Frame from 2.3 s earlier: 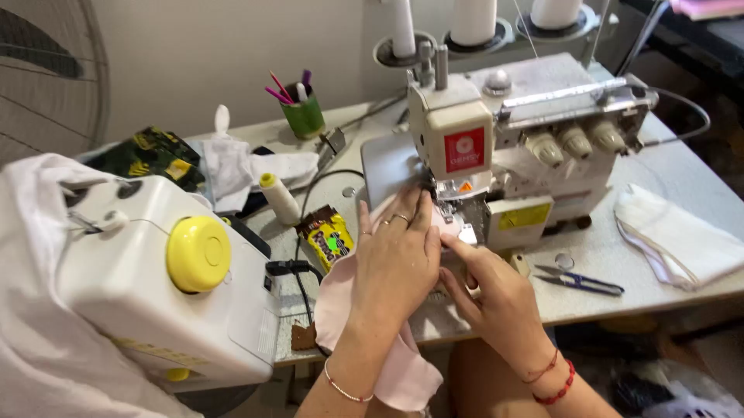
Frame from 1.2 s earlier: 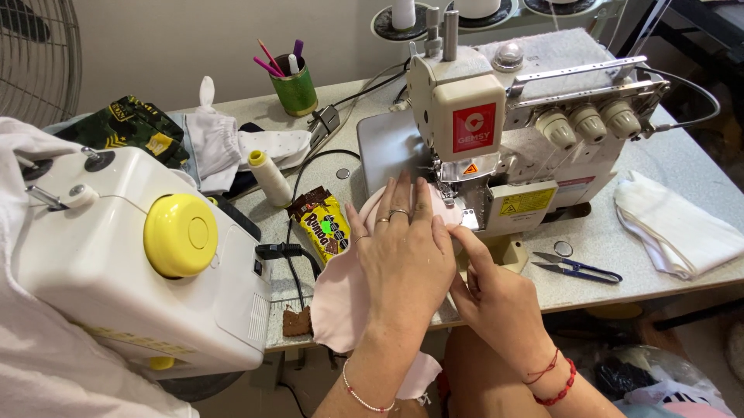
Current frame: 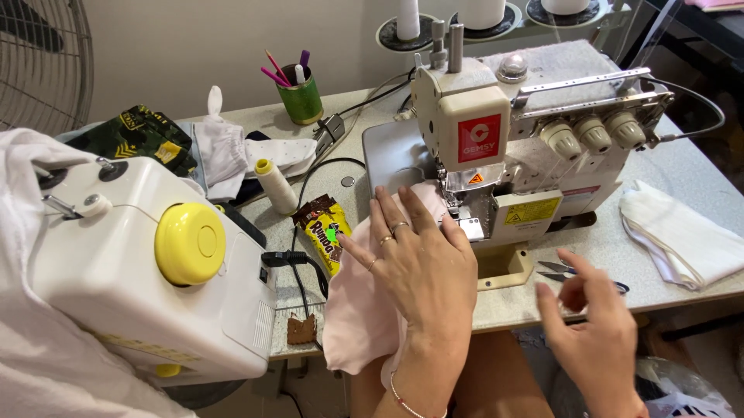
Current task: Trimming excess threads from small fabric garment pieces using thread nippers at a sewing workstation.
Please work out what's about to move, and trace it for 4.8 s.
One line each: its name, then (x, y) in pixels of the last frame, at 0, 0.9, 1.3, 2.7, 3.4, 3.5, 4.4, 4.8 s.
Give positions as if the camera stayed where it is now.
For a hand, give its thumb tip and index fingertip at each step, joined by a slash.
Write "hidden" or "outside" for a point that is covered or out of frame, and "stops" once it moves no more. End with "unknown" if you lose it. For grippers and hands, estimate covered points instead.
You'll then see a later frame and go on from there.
pale pink fabric piece: (366, 296) (406, 287) (411, 291) (417, 294) (515, 395) (520, 399) (520, 378) (522, 380)
blue thread nippers: (570, 275) (578, 304) (596, 289) (445, 201) (567, 361) (563, 359) (563, 377) (568, 364)
left hand: (449, 219)/(404, 184) (402, 195)/(386, 196) (401, 207)/(395, 210) (397, 220)/(407, 197) (528, 377)/(545, 337) (538, 383)/(554, 341) (526, 377)/(542, 318) (527, 383)/(532, 301)
right hand: (543, 286)/(561, 253) (587, 310)/(585, 304) (603, 294)/(598, 282) (446, 210)/(469, 208) (581, 367)/(578, 370) (574, 365)/(578, 373) (567, 375)/(593, 392) (572, 371)/(577, 378)

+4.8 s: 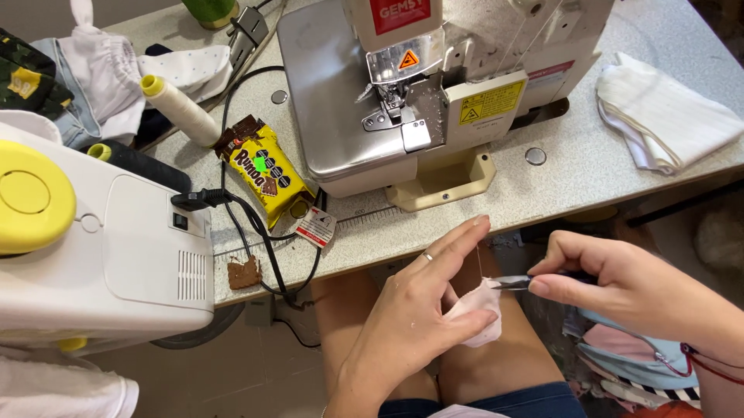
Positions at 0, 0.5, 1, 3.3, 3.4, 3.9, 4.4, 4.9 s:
pale pink fabric piece: (478, 312) (481, 314) (458, 318) (370, 355) (369, 364) (372, 346) (438, 359) (445, 364)
blue thread nippers: (532, 281) (523, 282) (564, 180) (539, 186) (539, 186) (539, 186) hidden hidden
left hand: (484, 315)/(490, 224) (489, 328)/(490, 223) (458, 333)/(410, 209) (324, 364)/(325, 353) (322, 371)/(319, 359) (297, 367)/(284, 359) outside outside
right hand: (537, 286)/(542, 292) (522, 280)/(551, 293) (570, 176)/(573, 178) outside (480, 374)/(473, 375) (473, 335)/(472, 327) (556, 414)/(541, 414) (554, 400)/(547, 387)

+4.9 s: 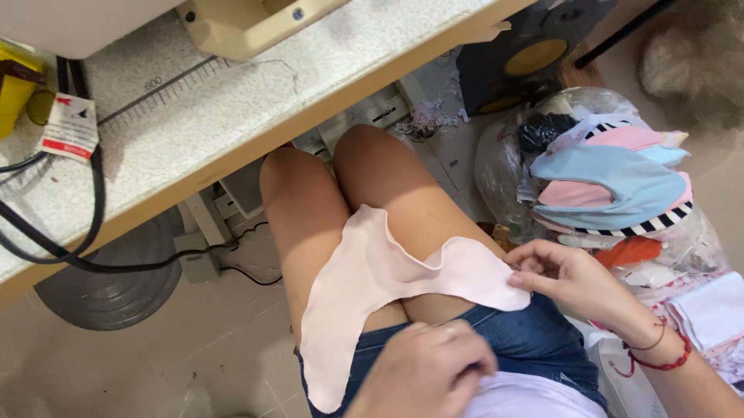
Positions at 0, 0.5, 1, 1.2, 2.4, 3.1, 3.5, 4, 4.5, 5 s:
pale pink fabric piece: (389, 273) (389, 274) (386, 271) (384, 272) (382, 270) (384, 271) (385, 270) (385, 272) (395, 275) (406, 273)
blue thread nippers: hidden hidden hidden hidden (505, 283) (510, 285) (509, 289) (555, 265) (584, 339) (580, 312)
left hand: (470, 373)/(483, 371) (525, 345)/(522, 326) (535, 342)/(510, 298) (544, 313)/(521, 308) (487, 278)/(477, 285) (493, 278)/(480, 285) (492, 277)/(477, 284) (493, 261)/(490, 261) (547, 321)/(538, 291) (562, 270)/(554, 269)
right hand: (512, 278)/(504, 265) (543, 311)/(538, 287) (568, 326)/(569, 333) (542, 319)/(545, 321) (509, 282)/(537, 309) (511, 284)/(542, 309) (509, 289)/(535, 314) (551, 269)/(555, 299) (584, 341)/(587, 376) (571, 307)/(565, 340)

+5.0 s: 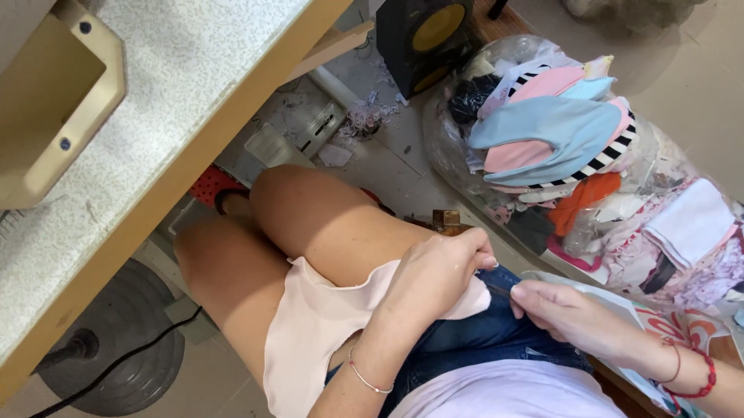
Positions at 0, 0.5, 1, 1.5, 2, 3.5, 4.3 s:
pale pink fabric piece: (335, 311) (332, 313) (327, 313) (327, 314) (327, 313) (334, 319) (325, 328)
blue thread nippers: (514, 298) (495, 283) (494, 280) (493, 282) (492, 282) (224, 71) hidden
left hand: (486, 261)/(480, 261) (487, 258)/(480, 261) (487, 253)/(479, 258) (487, 253)/(479, 258) (488, 253)/(478, 257) (474, 334)/(473, 330) (405, 349)/(399, 348)
right hand: (516, 288)/(520, 321) (496, 277)/(506, 312) (496, 274)/(506, 309) (497, 272)/(506, 309) (496, 273)/(508, 307) (202, 83)/(178, 96) (460, 298)/(461, 280)

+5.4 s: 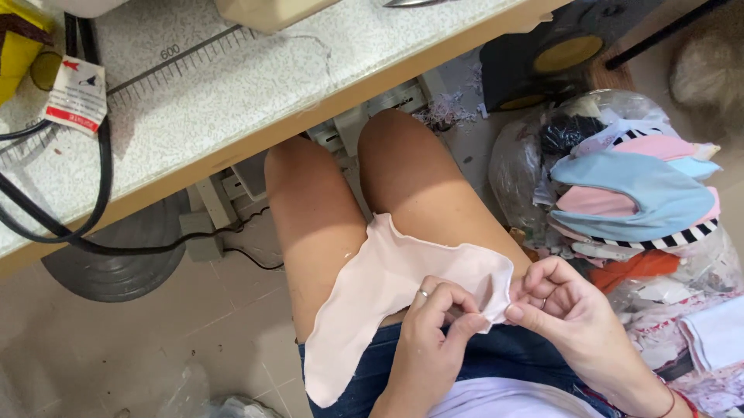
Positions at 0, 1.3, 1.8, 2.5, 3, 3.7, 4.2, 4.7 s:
pale pink fabric piece: (398, 275) (400, 277) (397, 277) (393, 279) (392, 287) (399, 279) (404, 288) (424, 304)
left hand: (481, 315)/(473, 321) (481, 314)/(481, 316) (475, 308)/(461, 309) (473, 306)/(459, 306) (481, 307)/(477, 313) (462, 296)/(461, 305) (475, 322)/(472, 327) (492, 330)/(485, 332)
right hand: (510, 313)/(528, 293) (493, 320)/(506, 306) (501, 303)/(495, 301) (490, 309)/(496, 313) (494, 305)/(486, 300) (484, 324)/(484, 337) (485, 315)/(482, 320) (499, 285)/(502, 284)

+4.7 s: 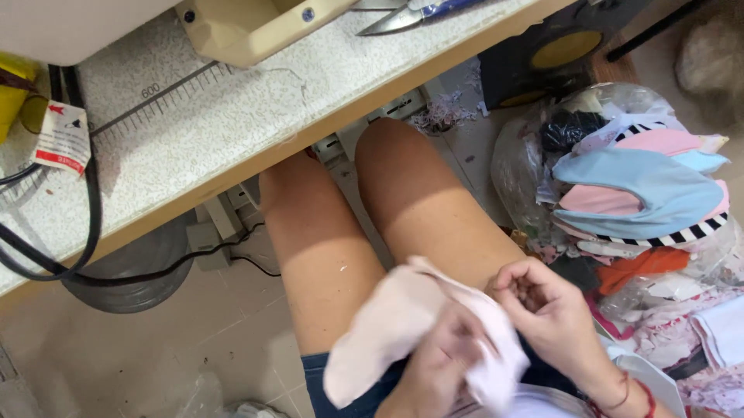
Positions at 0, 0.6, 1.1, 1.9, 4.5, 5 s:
pale pink fabric piece: (418, 316) (435, 292) (424, 277) (418, 288) (382, 276) (418, 266)
left hand: (486, 341)/(481, 342) (448, 310)/(449, 310) (423, 306)/(424, 309) (400, 303)/(406, 305) (381, 294)/(376, 299) (495, 322)/(490, 309)
right hand: (494, 293)/(498, 292) (482, 316)/(472, 303) (461, 304)/(465, 304) (445, 305)/(447, 304) (525, 388)/(518, 378) (505, 276)/(507, 284)

